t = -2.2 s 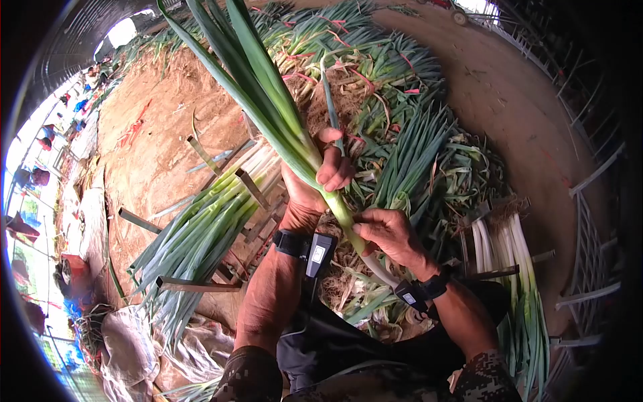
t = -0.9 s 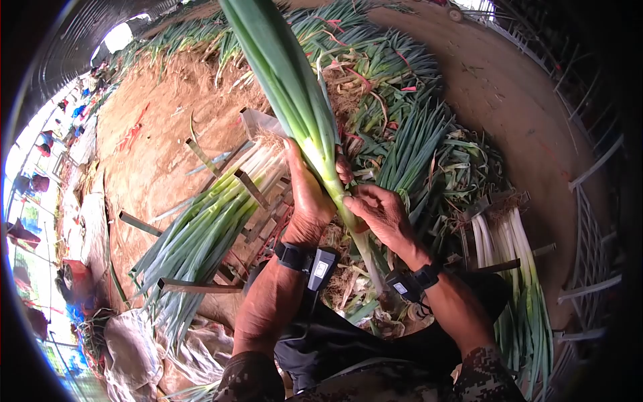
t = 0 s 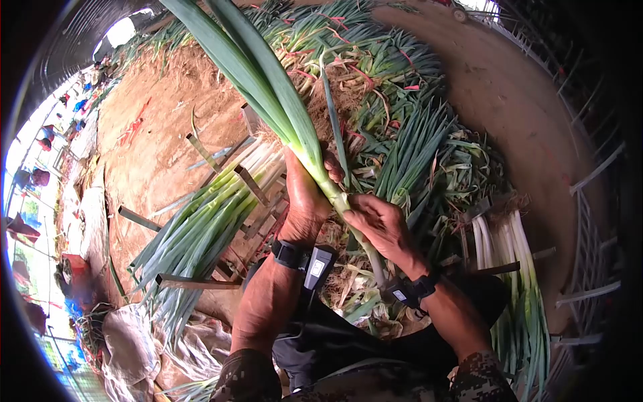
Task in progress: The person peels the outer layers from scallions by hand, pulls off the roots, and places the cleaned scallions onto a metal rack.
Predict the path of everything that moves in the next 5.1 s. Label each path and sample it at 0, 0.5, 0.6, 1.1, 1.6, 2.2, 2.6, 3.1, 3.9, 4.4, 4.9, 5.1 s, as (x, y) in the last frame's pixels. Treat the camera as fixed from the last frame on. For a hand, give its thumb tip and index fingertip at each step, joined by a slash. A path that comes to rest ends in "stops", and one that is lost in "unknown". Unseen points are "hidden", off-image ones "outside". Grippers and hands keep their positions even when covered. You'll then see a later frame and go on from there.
long scallion with curved white stalk: (315, 169) (313, 176) (314, 175) (325, 155) (316, 174) (301, 171) (292, 171) (300, 177) (265, 179) (264, 155) (229, 152) (232, 153)
left hand: (286, 138)/(317, 145) (291, 142)/(320, 144) (292, 139)/(321, 142) (318, 139)/(339, 130) (268, 137)/(320, 127) (261, 133)/(298, 125) (235, 140)/(287, 128) (256, 140)/(305, 149) (223, 140)/(264, 140) (236, 139)/(277, 123) (216, 133)/(228, 125) (224, 135)/(230, 133)
right hand: (351, 212)/(348, 204) (371, 208)/(368, 211) (361, 203)/(361, 194) (361, 200)/(357, 201) (397, 193)/(386, 193) (363, 260)/(369, 254) (376, 264)/(377, 261) (330, 213)/(326, 213) (391, 274)/(394, 268) (349, 273)/(347, 258) (396, 279)/(398, 273) (367, 252)/(373, 239)

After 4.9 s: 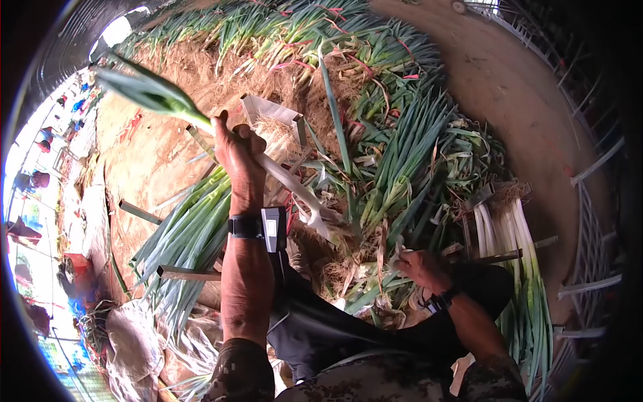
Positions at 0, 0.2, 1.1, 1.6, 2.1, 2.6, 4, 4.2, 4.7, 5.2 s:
long scallion with curved white stalk: (229, 139) (232, 139) (243, 136) (239, 141) (242, 143) (240, 143) (238, 148) (242, 148) (220, 154) (241, 150)
left hand: (216, 120)/(228, 112) (224, 121)/(230, 120) (239, 118)/(248, 128) (228, 118)/(235, 128) (234, 119)/(240, 128) (225, 126)/(236, 131) (217, 130)/(246, 120) (221, 126)/(250, 114) (196, 134)/(219, 124) (223, 128)/(247, 122)
right hand: (399, 266)/(401, 259) (369, 237)/(375, 223) (354, 235)/(357, 222) (378, 281)/(380, 275) (342, 236)/(349, 225) (343, 229)/(346, 223) (342, 246)/(337, 236) (345, 240)/(344, 232) (392, 248)/(392, 242) (343, 244)/(336, 245)

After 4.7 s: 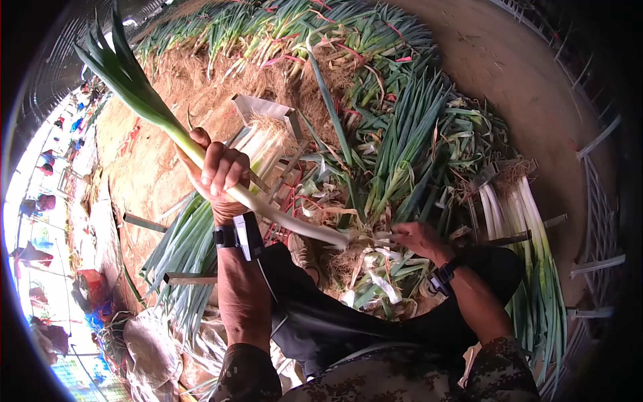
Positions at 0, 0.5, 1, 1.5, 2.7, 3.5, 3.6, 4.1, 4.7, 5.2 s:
long scallion with curved white stalk: (203, 161) (223, 154) (218, 156) (233, 160) (225, 141) (249, 139) (248, 137) (184, 154) (175, 189) (193, 188)
left hand: (179, 144)/(197, 133) (202, 135)/(221, 127) (189, 140)/(213, 119) (205, 150)/(234, 135) (220, 138)/(232, 127) (237, 135)/(251, 128) (240, 138)/(249, 128) (174, 153)/(179, 150) (167, 191)/(172, 190) (190, 190)/(193, 188)
right hand: (395, 237)/(395, 231) (338, 239)/(332, 239) (370, 248)/(365, 218) (380, 246)/(375, 240) (426, 271)/(423, 251) (361, 247)/(358, 231) (367, 250)/(360, 233) (397, 230)/(397, 218) (364, 246)/(363, 247) (359, 243)/(358, 245)

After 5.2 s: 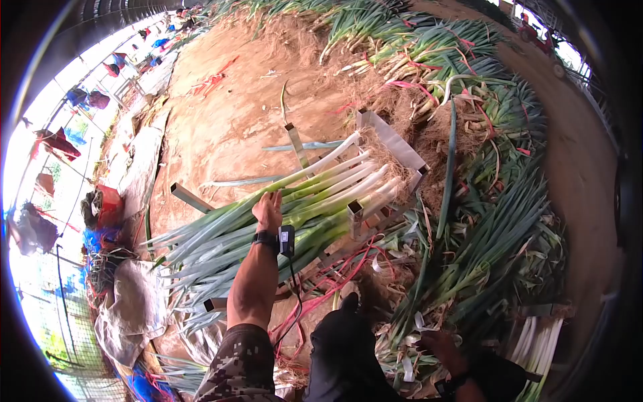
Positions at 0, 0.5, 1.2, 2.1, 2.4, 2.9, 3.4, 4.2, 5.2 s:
long scallion with curved white stalk: (271, 190) (272, 192) (291, 192) hidden hidden hidden hidden hidden hidden
thick scallion with bent leaf: (464, 275) (464, 275) (464, 275) (464, 275) (464, 275) (464, 275) (524, 258) (533, 260) (508, 286)
left hand: (267, 191)/(272, 190) (276, 188)/(272, 178) (289, 216)/(293, 205) (403, 178)/(408, 171) (476, 277)/(477, 278) (427, 330)/(422, 322) (505, 330)/(502, 321) (524, 320)/(520, 313) (531, 331)/(520, 328)
right hand: (424, 339)/(421, 336) (422, 334)/(419, 331) (421, 330)/(416, 331) (473, 336)/(470, 324) (532, 323)/(525, 314) (557, 320)/(549, 312) (564, 310)/(559, 300) (560, 315)/(559, 303) (542, 328)/(533, 320)

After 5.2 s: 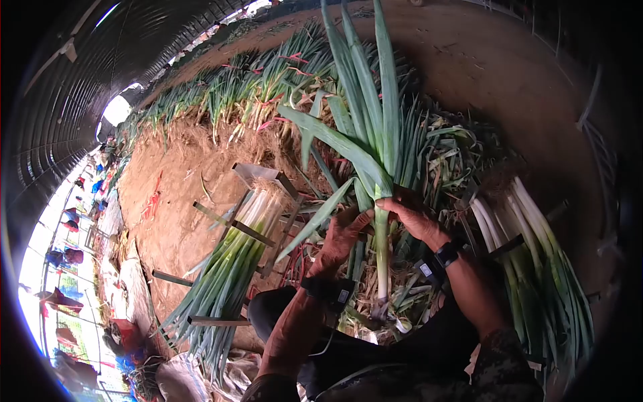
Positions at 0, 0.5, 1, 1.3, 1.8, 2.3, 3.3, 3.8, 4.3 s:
thick scallion with bent leaf: (383, 199) (388, 198) (361, 201) (356, 199) (323, 188) (339, 186) (334, 189) (344, 165) (337, 182)
left hand: (372, 212)/(374, 217) (369, 259)/(367, 260) (357, 203)/(359, 198) (347, 199)/(349, 199) (314, 187)/(318, 182) (321, 191)/(330, 179) (326, 203)/(333, 207) (328, 205)/(337, 198) (326, 202)/(333, 208)
right hand: (381, 202)/(379, 203) (387, 193)/(379, 190) (363, 198)/(363, 196) (363, 201)/(364, 204) (390, 292)/(391, 287) (353, 236)/(353, 229) (361, 217)/(350, 212) (360, 205)/(351, 203) (351, 217)/(348, 207)

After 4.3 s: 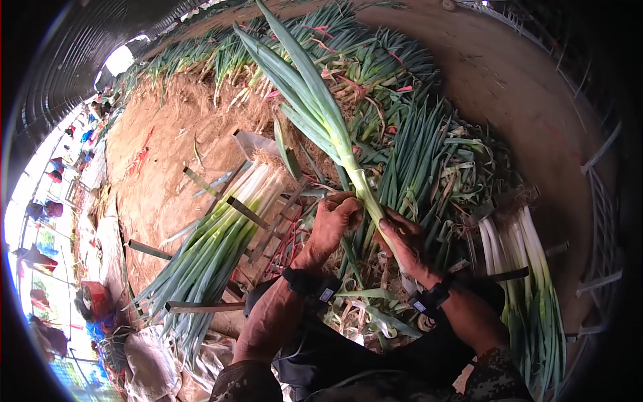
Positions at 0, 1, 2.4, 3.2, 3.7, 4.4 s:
thick scallion with bent leaf: (355, 173) (340, 170) (331, 172) (300, 182) (269, 182) (262, 178)
left hand: (356, 200)/(362, 208) (367, 217)/(370, 227) (325, 180)/(344, 170) (293, 173)/(303, 171) (251, 173)/(275, 174) (256, 169)/(275, 171)
right hand: (383, 222)/(376, 209) (387, 224)/(371, 207) (381, 223)/(369, 240) (389, 281)/(376, 268) (399, 294)/(388, 281) (322, 291)/(320, 285)

